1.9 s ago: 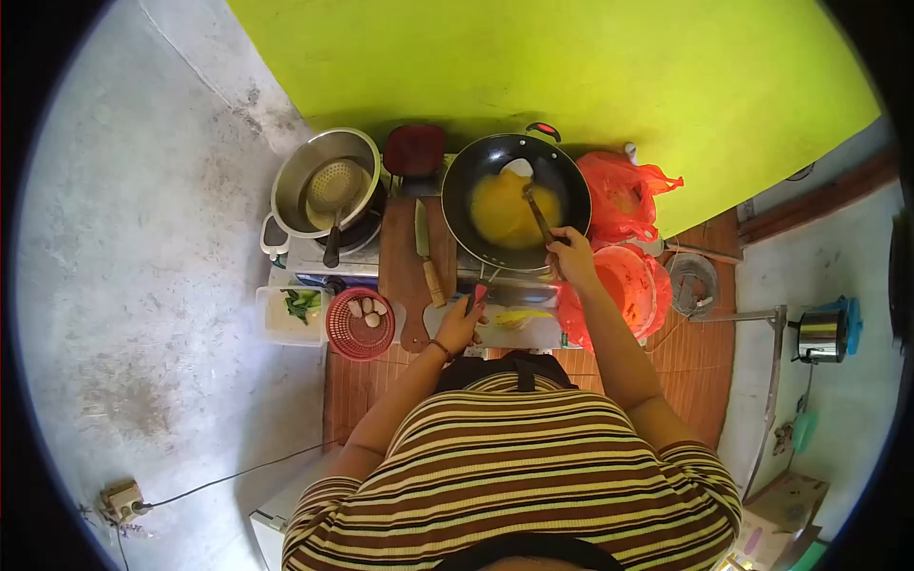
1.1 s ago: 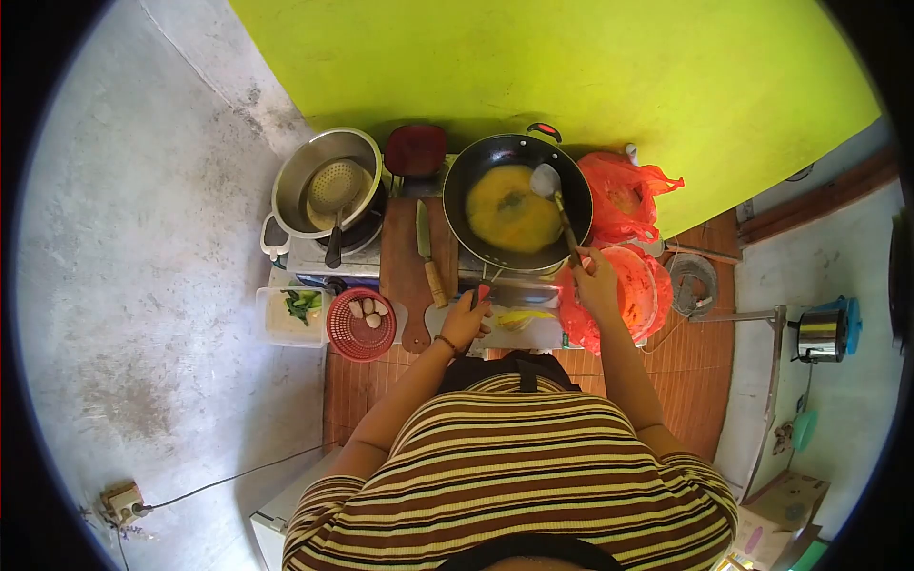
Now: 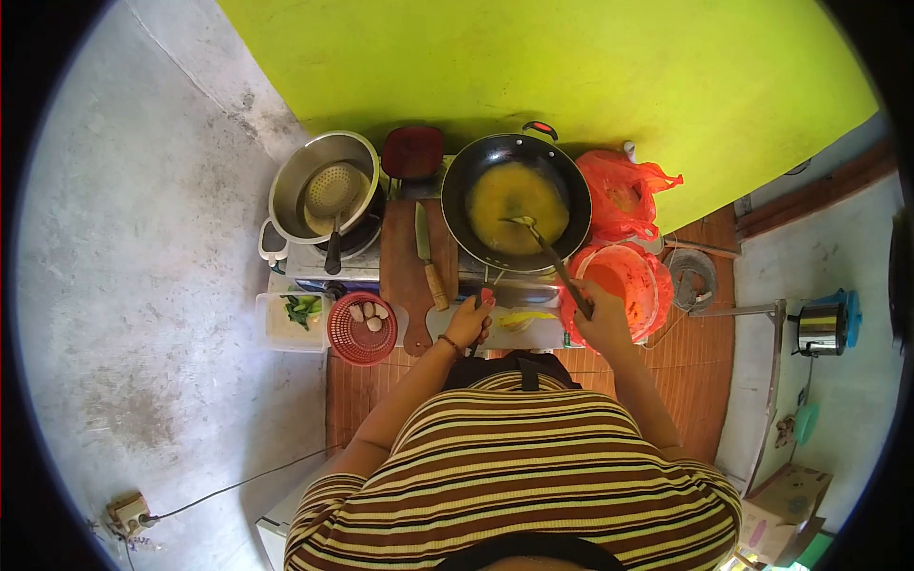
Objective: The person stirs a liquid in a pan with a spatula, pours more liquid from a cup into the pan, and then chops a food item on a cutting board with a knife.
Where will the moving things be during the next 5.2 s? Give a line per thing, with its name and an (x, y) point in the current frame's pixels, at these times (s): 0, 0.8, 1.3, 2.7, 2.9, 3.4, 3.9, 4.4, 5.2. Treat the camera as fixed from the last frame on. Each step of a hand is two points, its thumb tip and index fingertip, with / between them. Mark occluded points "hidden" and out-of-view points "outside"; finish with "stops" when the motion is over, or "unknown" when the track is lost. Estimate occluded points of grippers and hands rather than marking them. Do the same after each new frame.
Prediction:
metal spatula with dark handle: (550, 256) (524, 212) (519, 247) (559, 212) (551, 235) (544, 227) (557, 269) (551, 233) (640, 235)
left hand: (492, 301)/(490, 307) (491, 301)/(489, 307) (492, 302)/(489, 309) (492, 301)/(489, 307) (489, 302)/(491, 305) (491, 302)/(491, 305) (491, 301)/(488, 307) (491, 303)/(486, 307) (581, 274)/(577, 246)
right hand: (582, 311)/(576, 283) (541, 267)/(541, 238) (552, 306)/(545, 280) (572, 265)/(574, 247) (567, 269)/(565, 262) (568, 275)/(566, 262) (571, 282)/(565, 269) (570, 298)/(571, 275) (655, 283)/(651, 263)

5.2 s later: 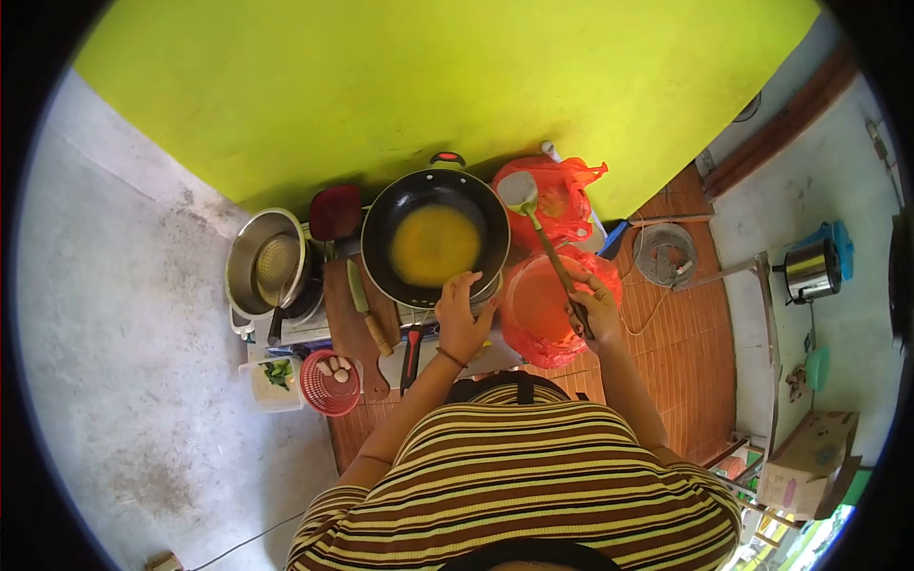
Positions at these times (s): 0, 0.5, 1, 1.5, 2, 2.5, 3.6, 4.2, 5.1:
metal spatula with dark handle: (548, 247) (549, 226) (561, 209) (557, 222) (570, 219) (539, 231) (559, 217) (560, 225) (572, 234)
left hand: (490, 303)/(478, 277) (526, 298)/(517, 269) (527, 297)/(517, 268) (521, 297)/(510, 270) (520, 299)/(509, 273) (522, 298)/(517, 271) unknown
right hand: (573, 294)/(568, 273) (569, 276)/(568, 254) (573, 253)/(573, 234) (568, 248)/(566, 238) (580, 262)/(583, 242) (554, 279)/(553, 256) (570, 253)/(570, 235) (573, 244)/(568, 239) (593, 252)/(583, 242)

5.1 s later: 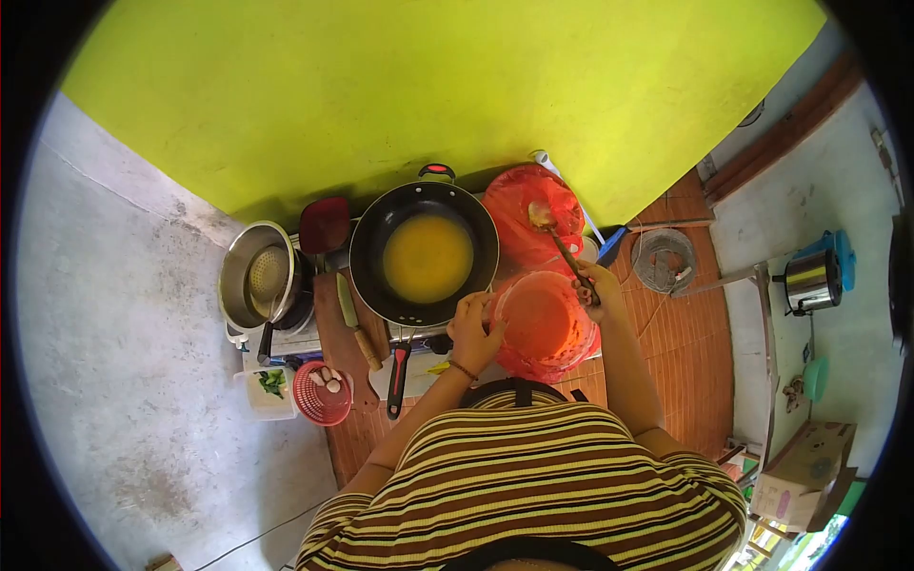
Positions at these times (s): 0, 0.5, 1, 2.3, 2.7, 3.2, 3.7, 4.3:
left hand: (504, 325)/(493, 298) (504, 329)/(492, 304) (496, 331)/(485, 305) (521, 314)/(515, 285) (515, 314)/(508, 288) (508, 317)/(500, 289) (504, 321)/(495, 294) (491, 322)/(481, 294)
right hand: (584, 271)/(574, 259) (574, 268)/(571, 256) (568, 275)/(568, 259) (566, 262)/(566, 250) (575, 259)/(570, 253) (571, 269)/(570, 256) (568, 275)/(569, 259) (578, 277)/(568, 265)

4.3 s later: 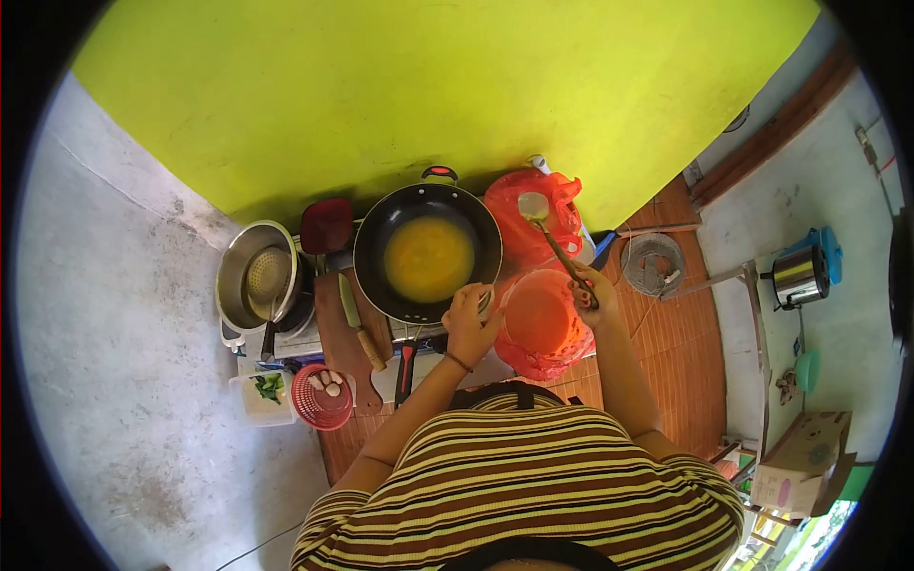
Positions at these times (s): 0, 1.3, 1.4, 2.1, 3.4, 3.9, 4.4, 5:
metal spatula with dark handle: (556, 248) (452, 282) (461, 276) (432, 280) (462, 313) (431, 274) (454, 291) (466, 326)
left hand: (500, 315)/(490, 288) (417, 359)/(400, 343) (414, 357)/(401, 344) (408, 363)/(415, 367) (413, 359)/(410, 355) stops
right hand: (580, 272)/(570, 261) (485, 316)/(479, 297) (489, 314)/(483, 295) (462, 327)/(461, 302) (507, 357)/(496, 336) (473, 322)/(465, 298) (479, 334)/(473, 311) (511, 366)/(500, 346)

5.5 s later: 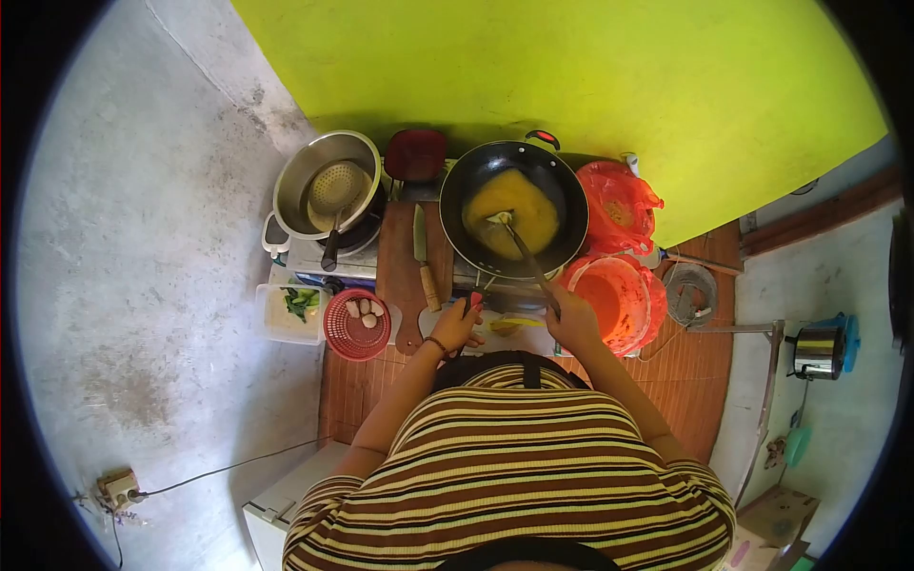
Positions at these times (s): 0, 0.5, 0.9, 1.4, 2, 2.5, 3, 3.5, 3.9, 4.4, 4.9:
metal spatula with dark handle: (524, 253) (533, 223) (557, 251) (527, 260) (535, 252) (534, 231) (524, 238) (525, 250) stops
left hand: (478, 307)/(474, 309) (478, 308)/(475, 308) (478, 308)/(477, 311) (479, 306)/(477, 309) (479, 304)/(478, 308) (478, 306)/(473, 297) (478, 301)/(463, 270) (522, 311)/(525, 286) (602, 307)/(611, 281) (649, 291)/(657, 265) (649, 286)/(657, 261)
right hand: (554, 309)/(551, 286) (556, 280)/(557, 254) (571, 297)/(572, 285) (555, 297)/(550, 286) (558, 279)/(554, 273) (559, 288)/(560, 269) (539, 311)/(540, 280) (550, 310)/(562, 284) (623, 297)/(633, 278) (646, 266)/(664, 248) (653, 265)/(675, 246)

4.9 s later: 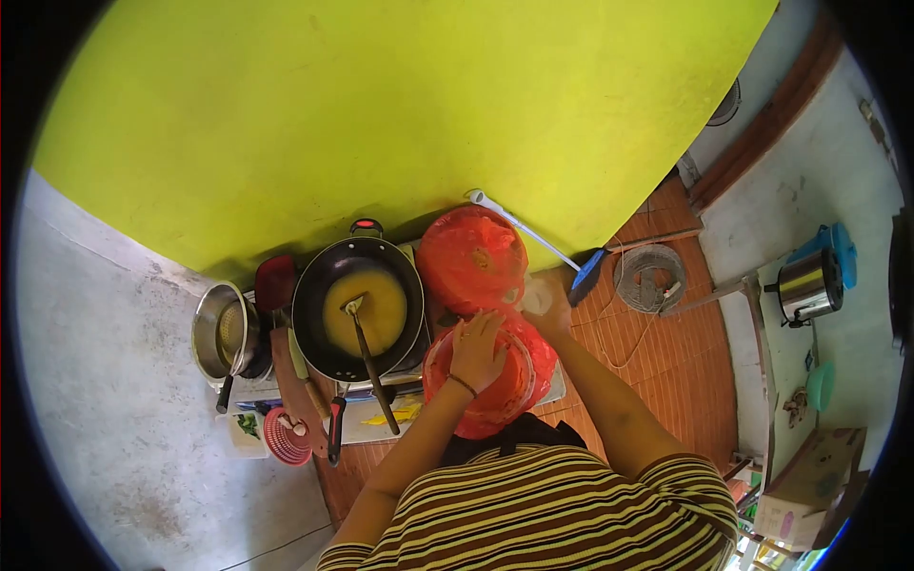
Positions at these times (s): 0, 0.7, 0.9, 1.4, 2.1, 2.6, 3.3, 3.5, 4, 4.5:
translucent plastic cup: (537, 297) (397, 301) (345, 321) (328, 324) (330, 320) (328, 339) (341, 326) (368, 307) (538, 291) (527, 291)
left hand: (502, 348)/(502, 318) (390, 364)/(371, 333) (341, 375)/(317, 354) unknown
right hand: (525, 308)/(546, 277) (401, 321)/(403, 272) (353, 339)/(348, 296) (344, 341)/(327, 302) (338, 340)/(333, 295) (347, 353)/(328, 317) (346, 335)/(350, 288) (370, 320)/(380, 268) (527, 307)/(557, 265) (522, 309)/(541, 276)

